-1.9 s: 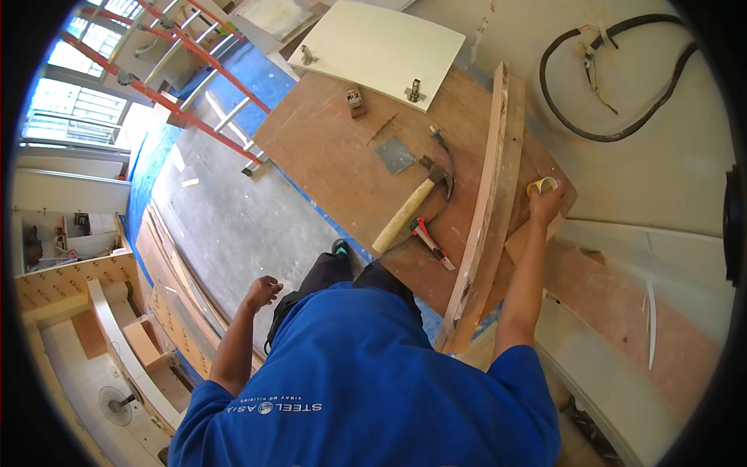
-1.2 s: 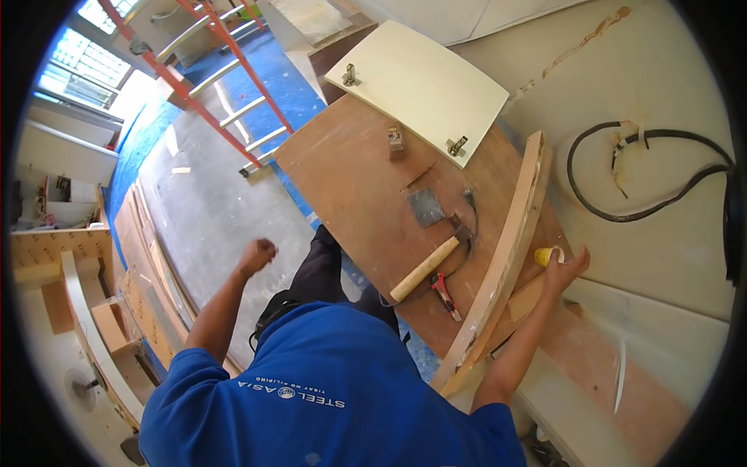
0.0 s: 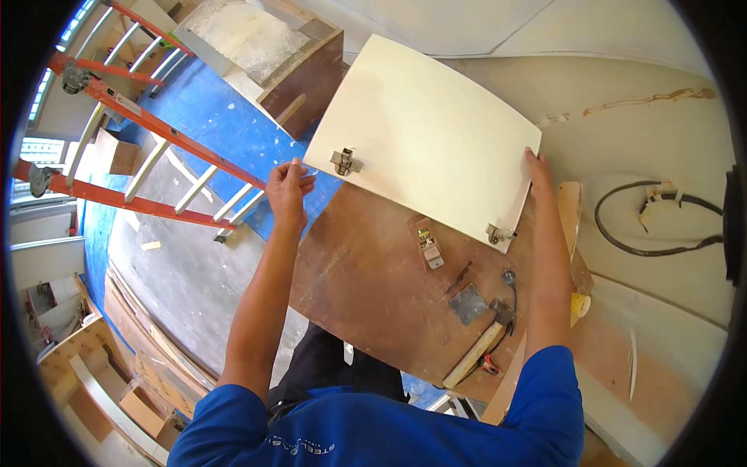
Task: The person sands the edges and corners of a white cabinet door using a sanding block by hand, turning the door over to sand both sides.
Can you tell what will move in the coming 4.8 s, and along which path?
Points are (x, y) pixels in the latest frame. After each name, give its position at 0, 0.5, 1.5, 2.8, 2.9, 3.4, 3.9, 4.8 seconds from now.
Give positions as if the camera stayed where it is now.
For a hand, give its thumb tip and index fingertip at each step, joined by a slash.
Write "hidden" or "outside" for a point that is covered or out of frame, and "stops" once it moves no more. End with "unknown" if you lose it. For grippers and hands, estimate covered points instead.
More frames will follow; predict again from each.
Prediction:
white cabinet door with hinges: (426, 138) (437, 143) (299, 235) (359, 231) (360, 237) (370, 228) (370, 233) (346, 227)
left hand: (294, 159)/(299, 164) (296, 139)/(313, 132) (209, 116)/(219, 122) (281, 117)/(301, 130) (272, 168)/(293, 178) (296, 172)/(315, 178) (257, 297)/(269, 295) (259, 266)/(259, 265)
right hand: (526, 145)/(529, 151) (542, 142)/(540, 147) (389, 330)/(368, 323) (421, 337)/(427, 340) (410, 334)/(420, 335) (418, 326)/(424, 323) (413, 330)/(423, 324) (364, 331)/(373, 329)

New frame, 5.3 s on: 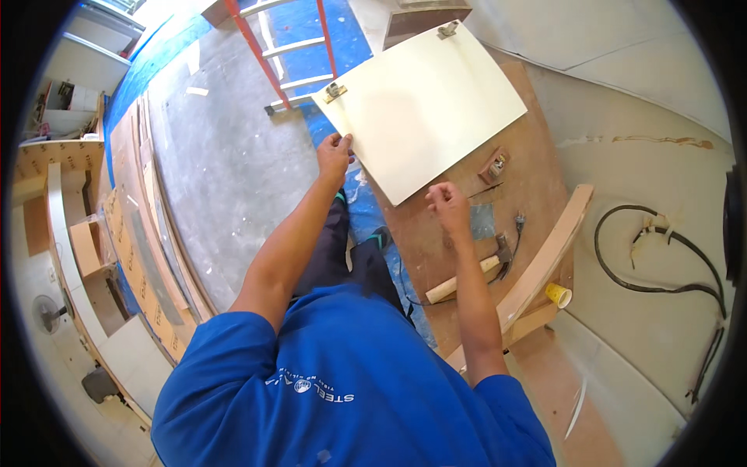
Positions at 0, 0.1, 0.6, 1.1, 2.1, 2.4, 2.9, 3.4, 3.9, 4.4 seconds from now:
red and black utility knife: (470, 307) (470, 307) (470, 307) (470, 307) (470, 307) (470, 307) (470, 307) (472, 285) stops
left hand: (347, 136)/(345, 137) (348, 135)/(341, 131) (343, 139)/(341, 139) (353, 100)/(352, 101) (332, 162)/(335, 173) (331, 224)/(328, 228) (283, 251)/(280, 253) (254, 247)/(254, 249) (256, 250)/(254, 251) (264, 240)/(263, 241)
right hand: (432, 187)/(431, 192) (457, 161)/(459, 163) (486, 95)/(514, 90) (508, 132)/(524, 136) (450, 284)/(475, 273) (447, 277)/(483, 278) (450, 268)/(482, 270) (486, 280)/(495, 280) (485, 299)/(493, 293) (477, 285)/(489, 283)

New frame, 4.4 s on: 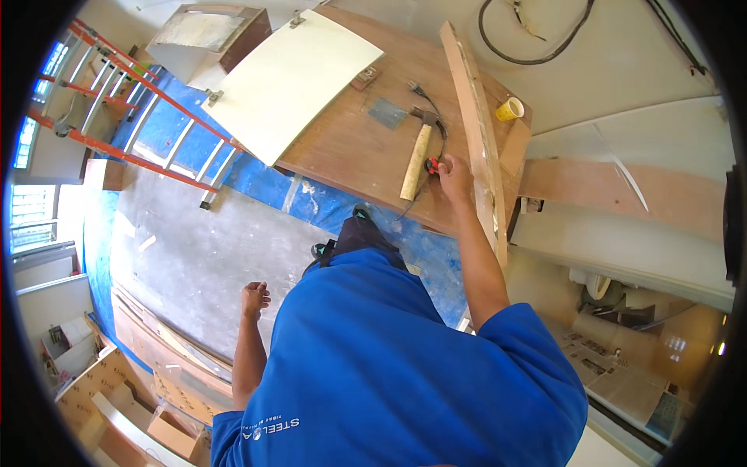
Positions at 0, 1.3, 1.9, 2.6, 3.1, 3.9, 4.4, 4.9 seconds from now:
white cabinet door with hinges: (289, 84) (289, 84) (289, 84) (295, 97) stops
small wooden hand plane: (365, 78) (365, 78) (287, 182) (282, 193) (286, 185) (268, 173) (227, 139) (207, 122)
left hand: (263, 283)/(266, 285) (327, 184)/(298, 174) (290, 169)/(274, 173) (285, 179)/(257, 179) (286, 172)/(262, 168) (267, 158)/(248, 154) (231, 127)/(216, 125) (214, 111)/(200, 114)
right hand: (438, 164)/(446, 154) (337, 137)/(322, 94) (297, 189)/(256, 160) (217, 80)/(216, 74) (213, 85)/(220, 86) stops

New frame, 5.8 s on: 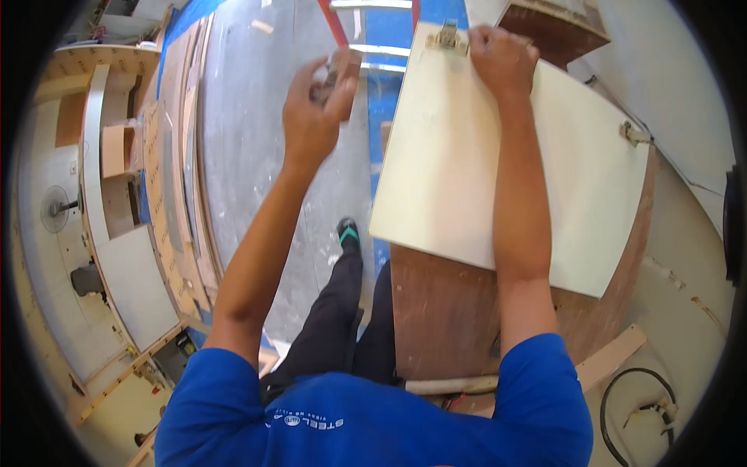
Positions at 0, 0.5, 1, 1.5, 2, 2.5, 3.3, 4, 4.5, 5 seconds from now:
white cabinet door with hinges: (504, 161) (496, 165) (501, 160) (507, 158) (514, 158) (506, 161) (485, 164) (498, 163) (490, 168) (490, 168)
small wooden hand plane: (336, 82) (357, 237) (368, 224) (393, 108) (416, 27) (339, 23) (312, 208) (362, 222) (346, 205) (370, 194)
left hand: (353, 88)/(328, 64) (367, 255)/(358, 224) (378, 243)/(373, 212) (404, 129)/(397, 96) (429, 38)/(419, 17) (345, 15)/(349, 14) (291, 201)/(323, 192) (372, 242)/(347, 198) (357, 229)/(305, 169) (374, 220)/(323, 134)
right hand: (474, 29)/(478, 33) (479, 26)/(483, 35) (473, 32)/(479, 33) (476, 31)/(478, 35) (478, 32)/(477, 37) (476, 31)/(481, 34) (479, 28)/(482, 28) (480, 28)/(487, 28) (527, 11)/(524, 8) (361, 151)/(356, 144)

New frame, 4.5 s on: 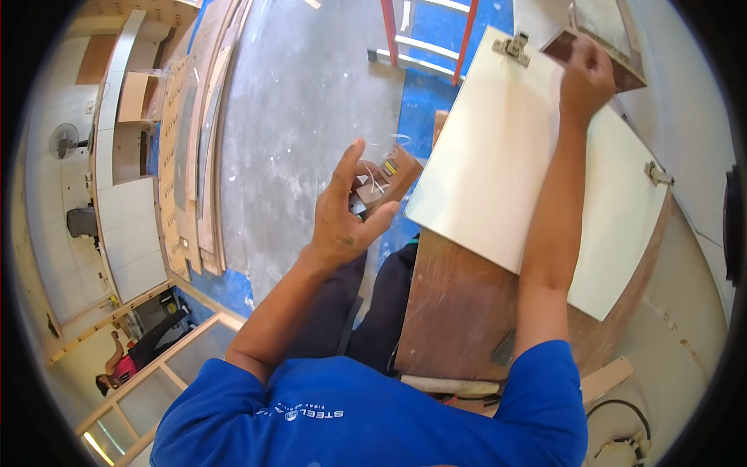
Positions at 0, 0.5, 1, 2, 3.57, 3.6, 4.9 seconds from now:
small wooden hand plane: (389, 182) (418, 176) (355, 232) (410, 183) (321, 189) (324, 188) (403, 203)
left hand: (394, 210)/(355, 138) (413, 203)/(386, 106) (359, 251)/(355, 214) (417, 203)/(417, 167) (332, 174)/(306, 153) (331, 176)/(306, 154) (405, 227)/(406, 189)
right hand: (585, 41)/(581, 37) (419, 131)/(413, 124) (498, 27)/(495, 23) (535, 49)/(534, 53) stops

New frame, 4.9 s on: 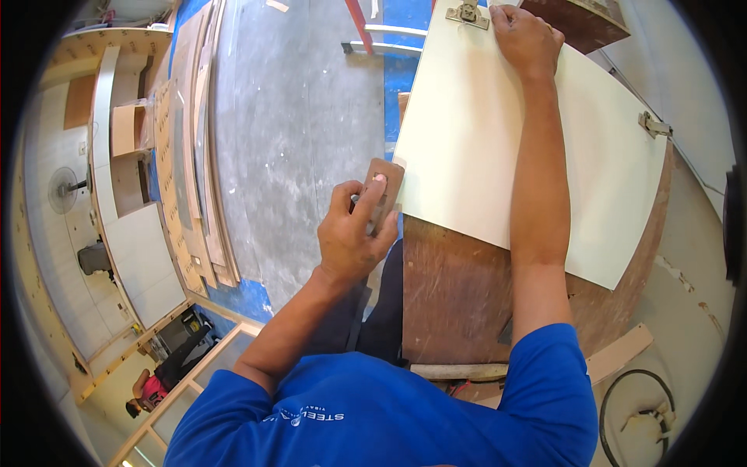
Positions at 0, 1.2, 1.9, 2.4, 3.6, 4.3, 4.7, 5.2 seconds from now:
small wooden hand plane: (379, 193) (429, 25) outside (340, 110) (347, 213) (344, 200) (341, 202) (369, 211)
left hand: (387, 217)/(379, 178) (442, 44)/(428, 18) outside (320, 106)/(340, 101) (338, 209)/(354, 198) (322, 194)/(347, 190) (329, 203)/(343, 183) (379, 232)/(367, 198)
right hand: (496, 12)/(503, 16) (496, 11)/(494, 18) (498, 9)/(498, 18) (500, 9)/(502, 8) (410, 186)/(415, 145) (399, 220)/(391, 188) (401, 219)/(389, 195) (519, 70)/(525, 54)

